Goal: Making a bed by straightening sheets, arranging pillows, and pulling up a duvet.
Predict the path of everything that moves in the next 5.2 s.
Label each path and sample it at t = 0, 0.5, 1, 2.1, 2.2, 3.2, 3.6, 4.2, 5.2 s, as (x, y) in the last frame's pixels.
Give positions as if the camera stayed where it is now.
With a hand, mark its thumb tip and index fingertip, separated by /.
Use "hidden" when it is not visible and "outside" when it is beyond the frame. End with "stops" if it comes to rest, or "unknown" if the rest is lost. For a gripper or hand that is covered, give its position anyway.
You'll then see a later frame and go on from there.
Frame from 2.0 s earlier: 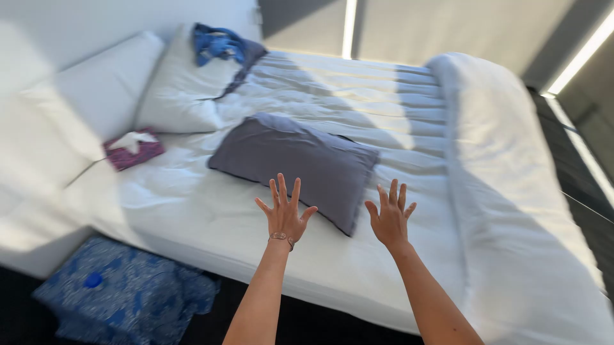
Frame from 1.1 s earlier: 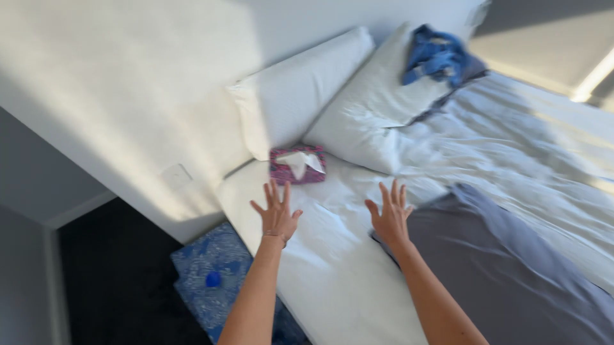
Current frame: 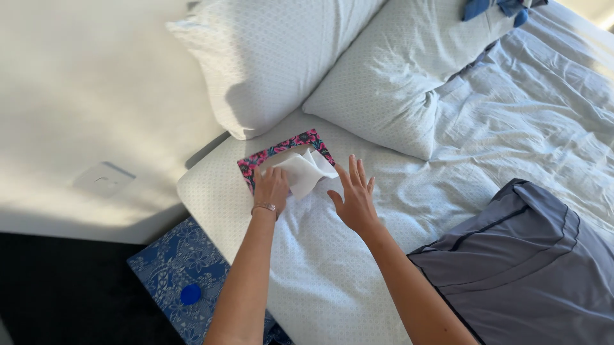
pink floral tissue box: (288, 165) (262, 237) outside (231, 320) stops
grey pillow with dark piping: (528, 273) (528, 273) (528, 273) (528, 273) (528, 273) (490, 280) (479, 301) (337, 194) (311, 164)
white dotted fitted sheet: (441, 192) (441, 192) (441, 192) (441, 192) (441, 192) (441, 192) (441, 192) (441, 192) (537, 323)
left hand: (279, 187)/(281, 175) (271, 266)/(260, 252) outside (308, 297)/(299, 279) (378, 285)/(365, 261) (474, 189)/(475, 197) (447, 218)/(439, 223) (318, 172)/(289, 149) (452, 282)/(425, 251)
right hand: (329, 193)/(334, 166) (314, 288)/(317, 251) outside/(284, 343) outside outside outside outside outside outside

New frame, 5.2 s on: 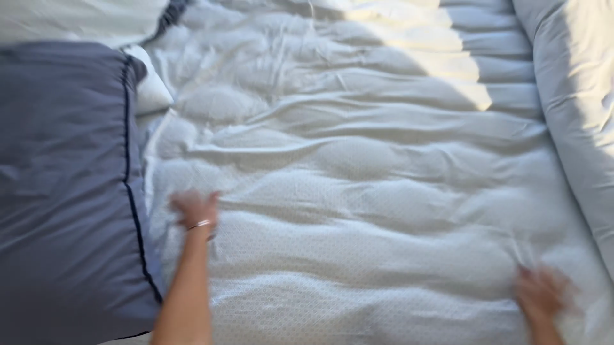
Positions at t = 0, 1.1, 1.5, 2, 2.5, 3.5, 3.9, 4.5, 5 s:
white dotted fitted sheet: (350, 172) (332, 135) (334, 141) (345, 144) (363, 148) (366, 192) (363, 186) (366, 142) (366, 142)
left hand: (224, 192)/(198, 185) (315, 122)/(303, 111) (267, 120)/(250, 107) (325, 206)/(319, 175) (338, 294)/(339, 278) (344, 306)/(344, 302) (299, 307)/(294, 303) (371, 312)/(355, 297) (518, 332)/(506, 310)
right hand: (506, 262)/(513, 253) (312, 153)/(306, 139) (425, 128)/(443, 119) (365, 210)/(366, 182) (401, 295)/(399, 288) (421, 324)/(416, 311) (480, 320)/(485, 315) (472, 319)/(474, 304) outside

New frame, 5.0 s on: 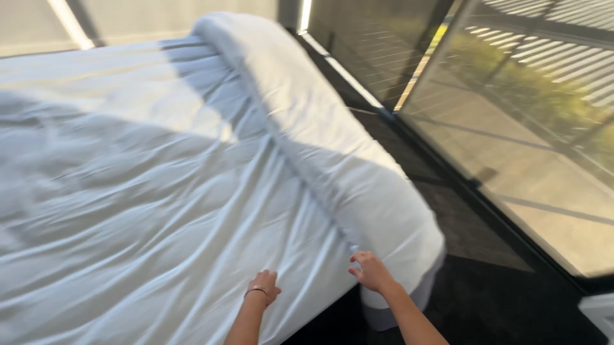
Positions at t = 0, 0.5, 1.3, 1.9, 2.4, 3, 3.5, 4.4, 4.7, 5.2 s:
white dotted top sheet: (321, 144) (321, 144) (353, 145) (351, 155) (368, 153) (370, 150) (353, 111) (331, 125) (336, 124) (260, 124)
left hand: (280, 292)/(274, 281) (398, 279)/(387, 244) (410, 231)/(411, 231) (427, 219)/(428, 220) (441, 184)/(439, 172) (480, 221)/(485, 213) (338, 155)/(315, 139) (346, 161)/(338, 169) (361, 174)/(348, 188) (164, 273)/(167, 274)
right hand: (349, 269)/(351, 260) (411, 247)/(412, 241) (426, 220)/(428, 228) (417, 224)/(411, 224) (447, 182)/(437, 177) (435, 152)/(424, 161) (328, 188)/(317, 180) (369, 157)/(345, 172) (357, 123)/(339, 127) (156, 112)/(166, 101)

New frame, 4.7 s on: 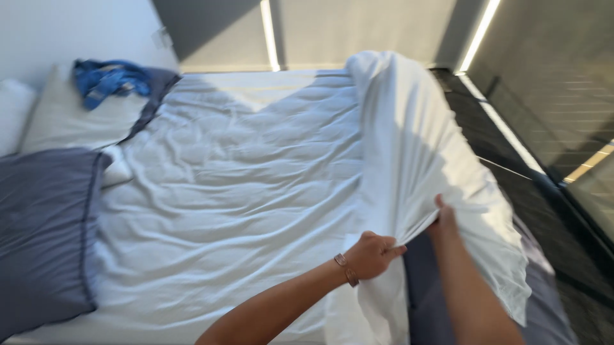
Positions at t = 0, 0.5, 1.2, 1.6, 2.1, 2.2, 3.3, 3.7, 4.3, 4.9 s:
white dotted top sheet: (422, 182) (295, 165) (325, 156) (340, 158) (299, 133) (257, 135) (307, 130) stops
left hand: (402, 248)/(384, 256) (195, 260)/(200, 261) (269, 191)/(279, 170) (278, 179)/(279, 181) (234, 154)/(238, 155) (184, 156)/(187, 156) (275, 199)/(275, 189) (408, 252)/(400, 229) (443, 243)/(395, 230) (434, 206)/(406, 233)
right hand: (442, 188)/(421, 186) (240, 145)/(255, 136) (209, 257)/(208, 250) (310, 208)/(310, 209) (286, 122)/(285, 122) (230, 107)/(235, 105) (374, 258)/(381, 245) (474, 242)/(480, 225) (536, 194)/(528, 178) (552, 146)/(538, 135)

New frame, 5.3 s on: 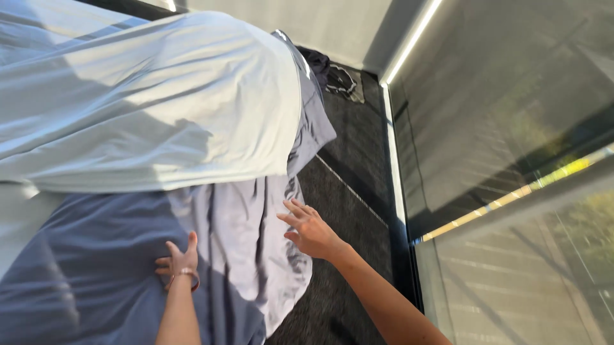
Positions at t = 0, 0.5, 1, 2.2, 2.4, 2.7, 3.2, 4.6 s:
white dotted top sheet: (153, 115) (227, 107) (259, 50) outside outside outside outside outside
left hand: (194, 232)/(165, 241) (241, 160)/(234, 184) (282, 69)/(285, 69) outside outside outside outside outside
right hand: (287, 235)/(280, 214) (341, 146)/(329, 134) (333, 91)/(322, 82) outside outside outside outside outside

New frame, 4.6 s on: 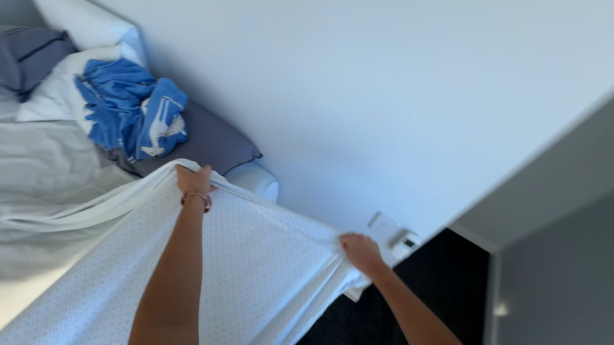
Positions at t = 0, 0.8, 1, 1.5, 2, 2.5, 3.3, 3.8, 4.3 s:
white dotted top sheet: (158, 259) (102, 126) (73, 99) (35, 83) (95, 165) (95, 165) (128, 170) (135, 125) (117, 158)
left hand: (209, 166)/(194, 165) (268, 121)/(255, 112) (263, 119)/(260, 113) (251, 125)/(242, 110) (196, 137)/(186, 137) (189, 115)/(180, 119) (168, 104)/(152, 115) (214, 59)/(197, 57) (271, 117)/(251, 116)
right hand: (346, 242)/(344, 246) (277, 120)/(274, 128) (237, 103)/(238, 97) (235, 88)/(237, 91) (213, 104)/(212, 96) (217, 84)/(203, 71) (228, 101)/(227, 104) (246, 56)/(246, 62) (291, 72)/(304, 65)

